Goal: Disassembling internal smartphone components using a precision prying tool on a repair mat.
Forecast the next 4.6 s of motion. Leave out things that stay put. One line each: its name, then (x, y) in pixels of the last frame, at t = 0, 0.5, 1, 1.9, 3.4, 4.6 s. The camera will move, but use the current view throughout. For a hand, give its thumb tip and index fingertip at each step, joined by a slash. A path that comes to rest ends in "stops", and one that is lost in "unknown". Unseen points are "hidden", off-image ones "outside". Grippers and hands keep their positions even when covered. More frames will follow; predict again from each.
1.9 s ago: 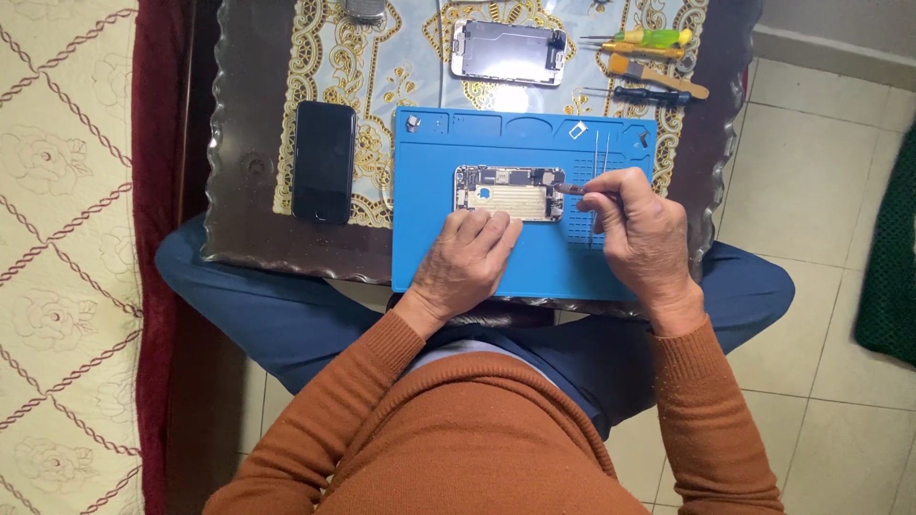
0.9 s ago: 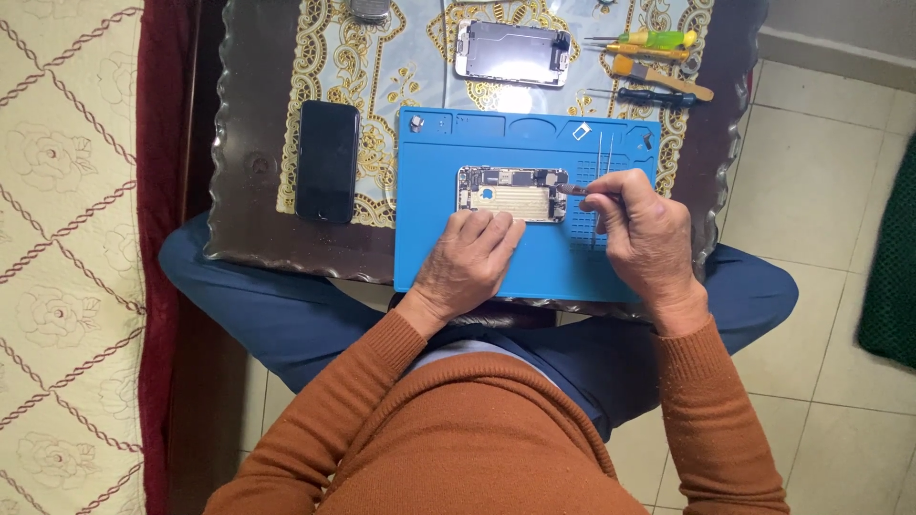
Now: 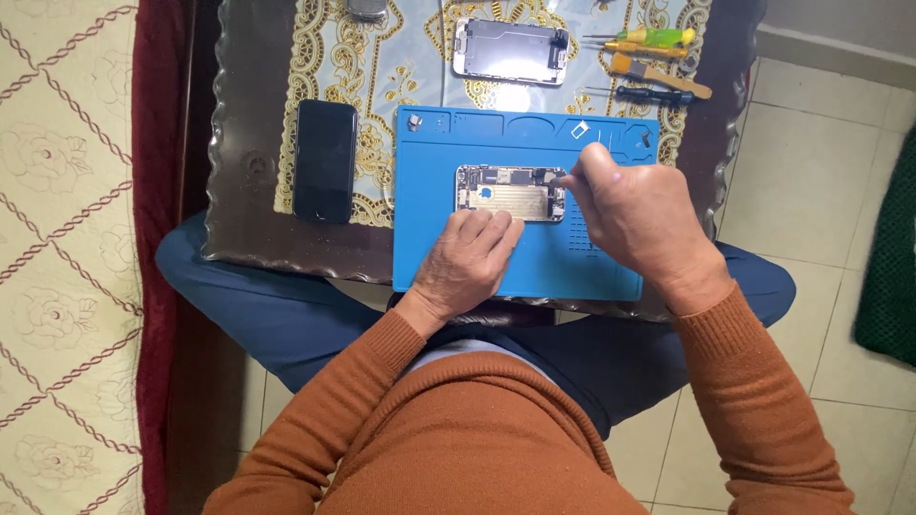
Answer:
copper-coloured precision screwdriver: (575, 182) (625, 213) (620, 224) stops
left hand: (511, 235)/(519, 219) (530, 204)/(532, 161) (537, 205)/(535, 168) (535, 209)/(537, 170) (501, 280)/(495, 249) (485, 290)/(487, 242)
right hand: (582, 177)/(587, 179) (635, 212)/(629, 207) (635, 225)/(626, 223) (637, 230)/(630, 227) (634, 223)/(626, 218) (630, 225)/(628, 217)

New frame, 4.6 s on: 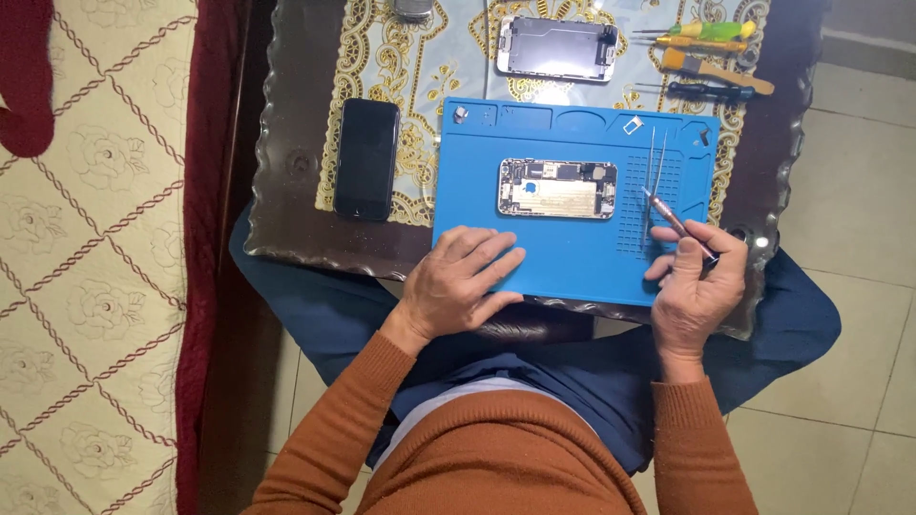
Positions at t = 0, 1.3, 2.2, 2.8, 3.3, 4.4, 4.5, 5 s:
left hand: (525, 297)/(529, 247) (506, 230)/(509, 185) (493, 213)/(493, 186) (483, 202)/(485, 175) (479, 195)/(480, 167) (447, 119)/(444, 113) stops
right hand: (691, 233)/(688, 225) (691, 236)/(682, 216) (682, 235)/(685, 215) (679, 232)/(686, 217) (678, 236)/(682, 222) (674, 239)/(670, 225) stops

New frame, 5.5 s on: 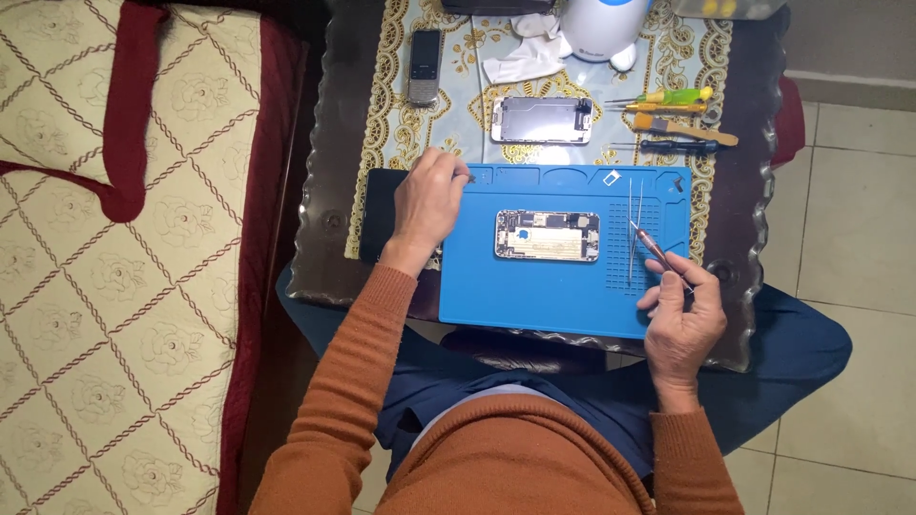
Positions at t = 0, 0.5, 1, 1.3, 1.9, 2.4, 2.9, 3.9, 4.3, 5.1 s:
small black phone component: hidden hidden (475, 202) (478, 208) (481, 227) (479, 228) (479, 228) (483, 227) (485, 226) (512, 222)
left hand: (464, 177)/(462, 173) (471, 181)/(467, 179) (470, 197)/(475, 197) (471, 204)/(478, 206) (479, 222)/(478, 227) (468, 213)/(467, 216) (472, 208)/(471, 212) (479, 229)/(484, 220) (483, 228)/(483, 227) (503, 223)/(502, 225)
right hand: (674, 271)/(668, 256) (671, 272)/(666, 258) (673, 270)/(669, 254) (662, 271)/(667, 254) (652, 278)/(664, 260) (650, 277)/(662, 259) (647, 277)/(657, 263) (653, 281)/(660, 265) stops

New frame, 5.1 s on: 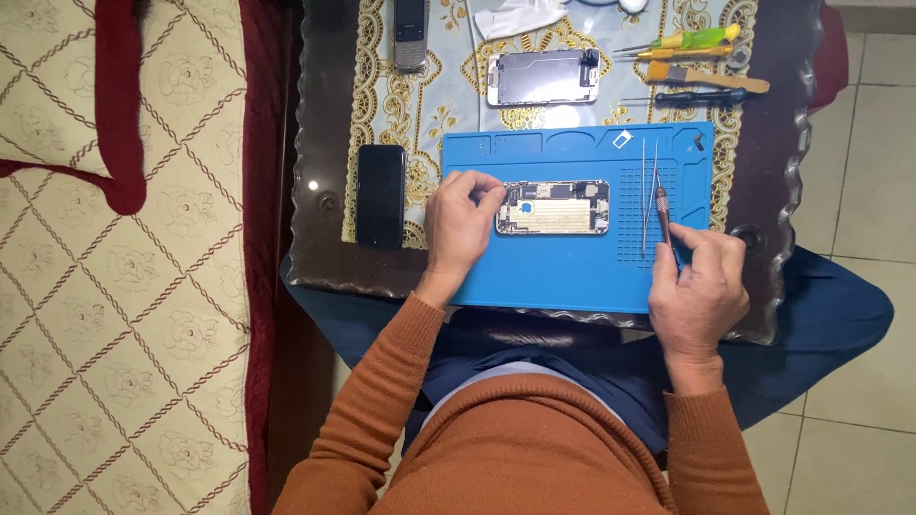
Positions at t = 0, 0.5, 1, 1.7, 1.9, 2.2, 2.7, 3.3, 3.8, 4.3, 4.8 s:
left hand: (498, 191)/(498, 194) (493, 191)/(493, 191) (486, 207)/(495, 196) (487, 204)/(497, 193) (491, 200)/(499, 194) (492, 200)/(499, 195) (489, 214)/(502, 197) (491, 210)/(505, 197) (492, 215)/(508, 198) (483, 211)/(504, 197) (494, 213)/(508, 198)

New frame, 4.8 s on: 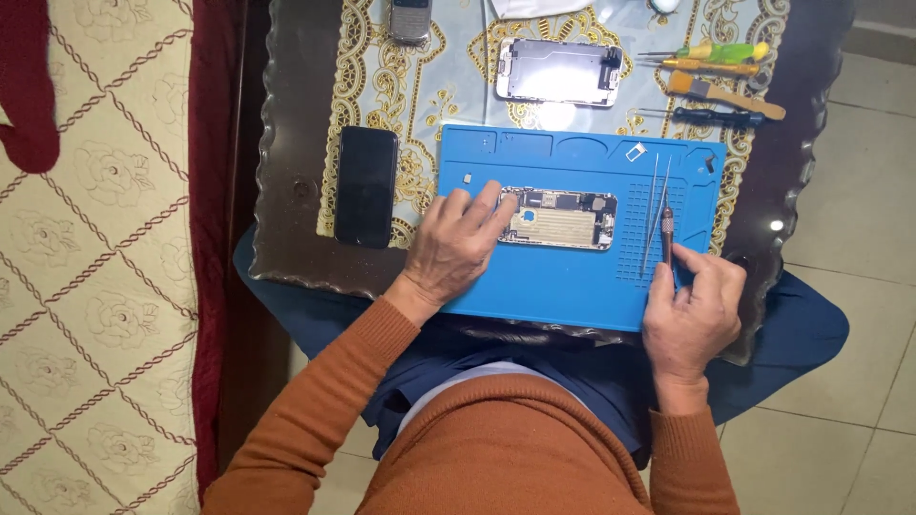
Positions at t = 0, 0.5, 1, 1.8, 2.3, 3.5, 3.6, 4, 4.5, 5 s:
copper-coloured precision screwdriver: (667, 240) (667, 240) (668, 240) (668, 243) (668, 245) (670, 245) (670, 245) (672, 244) (677, 247) (645, 226)
small silver metal bracket: (467, 177) (467, 177) (467, 180) (476, 190) (503, 200) (511, 198) stops
left hand: (492, 211)/(509, 197) (490, 215)/(511, 197) (466, 179)/(464, 174) (475, 196)/(473, 192) (501, 213)/(499, 210) (501, 211)/(508, 207) (501, 211)/(508, 208) (505, 212)/(509, 205) (501, 213)/(506, 201) (490, 203)/(495, 194)
right hand: (660, 264)/(675, 249) (660, 263)/(675, 253) (661, 262)/(676, 257) (662, 266)/(676, 262) (662, 266)/(678, 263) (665, 266)/(679, 263) (665, 267)/(680, 264) (667, 267)/(682, 264) (681, 265)/(689, 269) (657, 231)/(658, 225)

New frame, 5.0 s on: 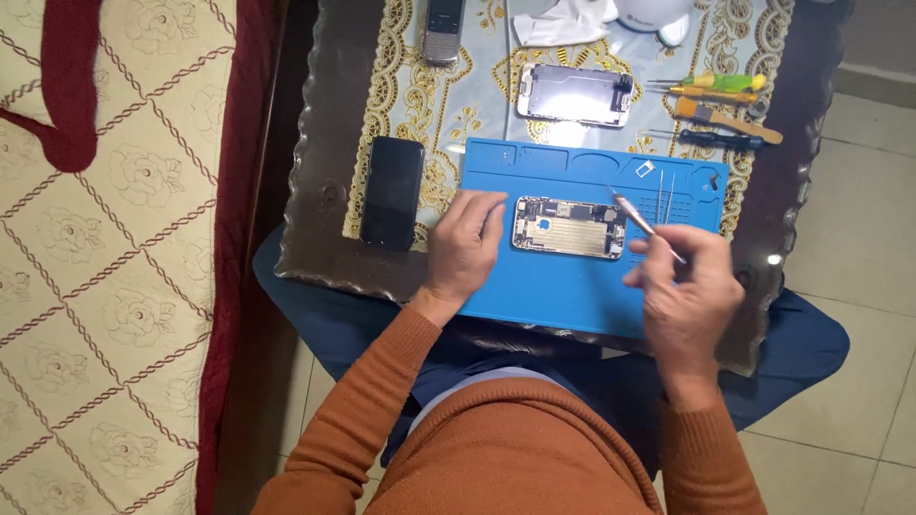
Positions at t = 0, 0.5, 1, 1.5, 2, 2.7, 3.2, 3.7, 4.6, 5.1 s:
copper-coloured precision screwdriver: (647, 229) (553, 172) (543, 172) (560, 204) (566, 220) (571, 224) (569, 222) (572, 228) stops
left hand: (502, 206)/(507, 198) (497, 206)/(504, 198) (498, 207)/(505, 199) (501, 200)/(501, 196) (496, 186)/(511, 199) (502, 191)/(514, 200) stops
right hand: (659, 234)/(659, 228) (558, 180)/(550, 168) (547, 179)/(535, 168) (575, 216)/(558, 203) (592, 232)/(582, 219) (602, 227)/(585, 220) (605, 223)/(585, 219) (597, 232)/(582, 224) stops

